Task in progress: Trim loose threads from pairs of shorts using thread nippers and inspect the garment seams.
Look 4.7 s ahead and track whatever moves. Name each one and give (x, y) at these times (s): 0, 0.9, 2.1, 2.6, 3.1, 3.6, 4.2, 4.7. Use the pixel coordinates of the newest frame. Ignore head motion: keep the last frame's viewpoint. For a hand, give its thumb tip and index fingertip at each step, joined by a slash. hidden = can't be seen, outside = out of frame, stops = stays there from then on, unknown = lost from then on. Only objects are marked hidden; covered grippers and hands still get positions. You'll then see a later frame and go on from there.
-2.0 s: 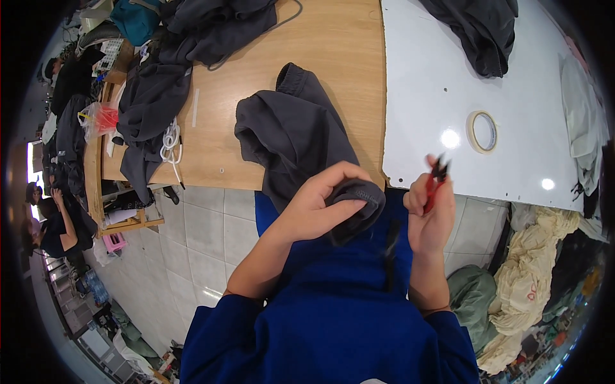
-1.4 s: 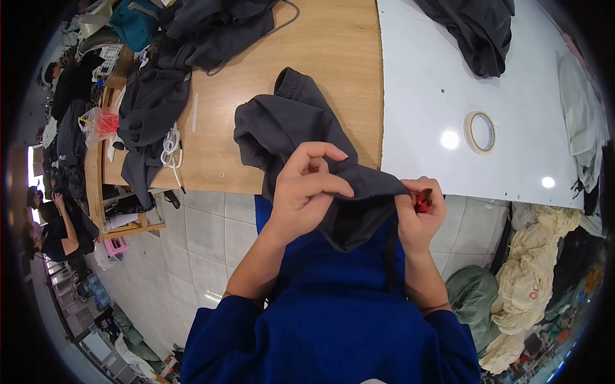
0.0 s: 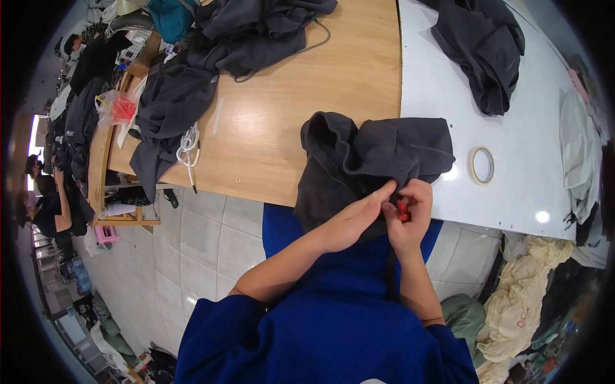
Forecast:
dark gray shorts: (370, 161) (373, 170) (367, 174) (376, 173) (376, 174) (371, 174) stops
red thread nippers: (403, 209) (427, 201) (431, 176) (422, 190) (419, 201) (391, 189) (384, 180) (400, 212)
left hand: (373, 193)/(389, 183) (311, 167)/(327, 160) (290, 160)/(320, 153) (358, 171)/(357, 164) (355, 183)/(350, 180) (349, 178)/(345, 177) (335, 167)/(336, 162) (337, 215)/(331, 218)
right hand: (391, 199)/(399, 189) (409, 193)/(413, 192) (415, 173)/(411, 172) (404, 185)/(403, 187) (402, 196)/(403, 194) (386, 191)/(391, 171) (386, 185)/(386, 169) (394, 214)/(394, 195)

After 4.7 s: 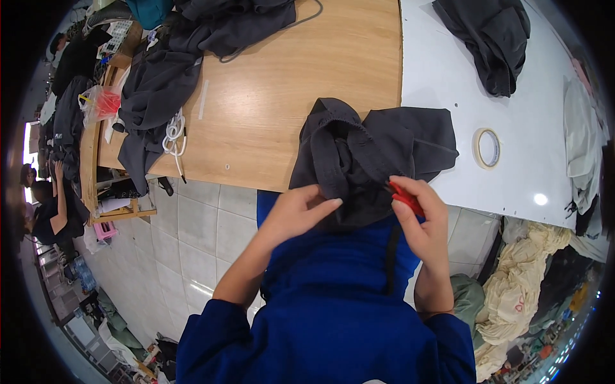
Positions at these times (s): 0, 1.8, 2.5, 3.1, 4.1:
dark gray shorts: (367, 158) (378, 149) stops
left hand: (334, 200)/(327, 202) (339, 168)/(354, 153) (348, 174)/(364, 163) (352, 177)/(365, 164) (353, 180)/(366, 168)
right hand: (396, 202)/(397, 180) (388, 212)/(394, 181) (395, 201)/(391, 181) stops

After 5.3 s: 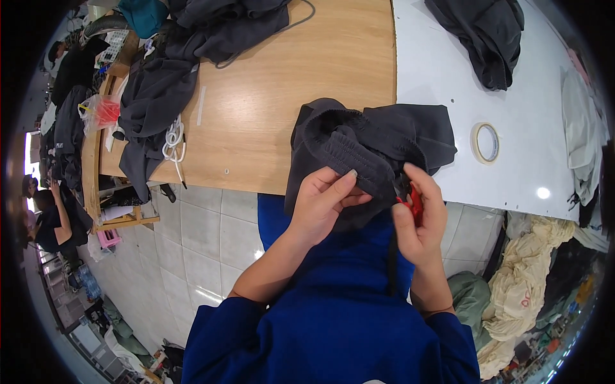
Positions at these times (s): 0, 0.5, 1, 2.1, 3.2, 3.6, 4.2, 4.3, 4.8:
dark gray shorts: (367, 152) (367, 157) (366, 162) (362, 157) (363, 160) (364, 161) (362, 162) (361, 162) (355, 164)
red thread nippers: (411, 200) (374, 243) (461, 195) (372, 187) (376, 206) (353, 216) (348, 207) (349, 206) (392, 177)
right hand: (385, 205)/(398, 174) (356, 232)/(374, 229) (446, 183)/(434, 185) (350, 188)/(354, 187) (363, 213)/(364, 192) (353, 224)/(351, 203) (352, 213)/(351, 195) (352, 212)/(352, 195) (372, 180)/(383, 157)

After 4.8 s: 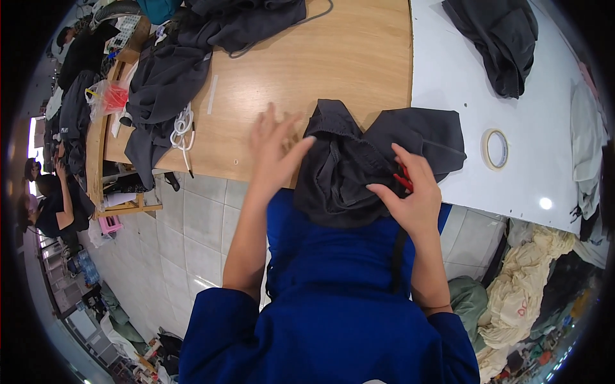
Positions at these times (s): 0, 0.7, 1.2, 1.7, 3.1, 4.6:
dark gray shorts: (367, 161) (372, 169) (375, 167) (377, 162) (385, 158) (376, 165)
red thread nippers: (403, 177) (439, 164) (446, 163) (436, 198) (380, 189) (521, 206)
left hand: (299, 139)/(291, 114) (295, 131)/(314, 134) (290, 135)/(321, 126) (305, 146)/(304, 139) (333, 188)/(336, 182) (274, 175)/(277, 153)
right hand: (383, 178)/(395, 156) (425, 159)/(418, 161) (430, 157)/(423, 158) (419, 183)/(427, 176) (385, 193)/(385, 176) (515, 195)/(535, 200)

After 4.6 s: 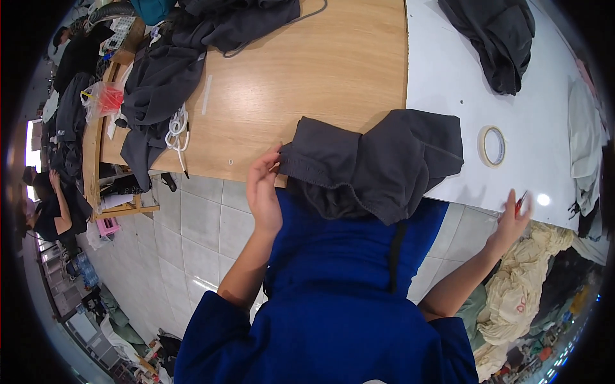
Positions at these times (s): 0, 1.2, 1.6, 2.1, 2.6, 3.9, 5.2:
dark gray shorts: (373, 163) (368, 127) (376, 131) (376, 132) (371, 129) (327, 125) (329, 130)
red thread nippers: (519, 204) (455, 173) (404, 189) (406, 186) (416, 180) (376, 191) (430, 180)
left hand: (270, 174)/(272, 152) (341, 149)/(352, 113) (365, 171)/(361, 120) (370, 186)/(367, 125) (340, 171)/(342, 129) (373, 152)/(371, 122) (225, 128)/(204, 106)
right hand: (513, 192)/(534, 197) (448, 177)/(461, 154) (398, 191)/(401, 170) (400, 192)/(401, 173) (415, 185)/(419, 167) (354, 189)/(364, 157) (407, 168)/(431, 142)

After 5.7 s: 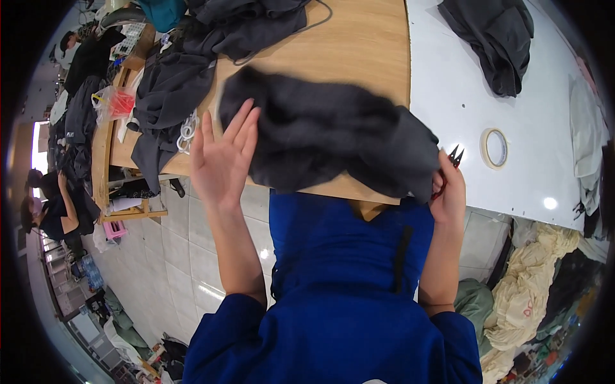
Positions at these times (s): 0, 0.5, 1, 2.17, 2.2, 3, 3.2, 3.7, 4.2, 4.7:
dark gray shorts: (329, 132) (340, 128) (355, 132) (365, 134) (366, 133) (375, 130) (383, 125) stops
red thread nippers: (452, 163) (445, 173) (482, 183) (428, 182) (430, 182) (420, 186) (394, 184) (401, 184) (411, 183) (400, 203)
left hand: (199, 135)/(216, 107) (236, 138)/(220, 127) (265, 147)/(249, 128) (359, 70)/(352, 67) (353, 66)/(346, 64) (330, 163)/(335, 149) (381, 167)/(392, 153) (336, 161)/(339, 151) (372, 191)/(373, 175) (361, 182)/(364, 177)
right hand: (441, 155)/(435, 159) (431, 167)/(429, 159) (473, 174)/(470, 172) (419, 176)/(410, 164) (422, 176)/(413, 164) (417, 175)/(401, 174) (386, 185)/(375, 179) (394, 175)/(380, 174) (390, 178)/(399, 180) (382, 196)/(384, 187)

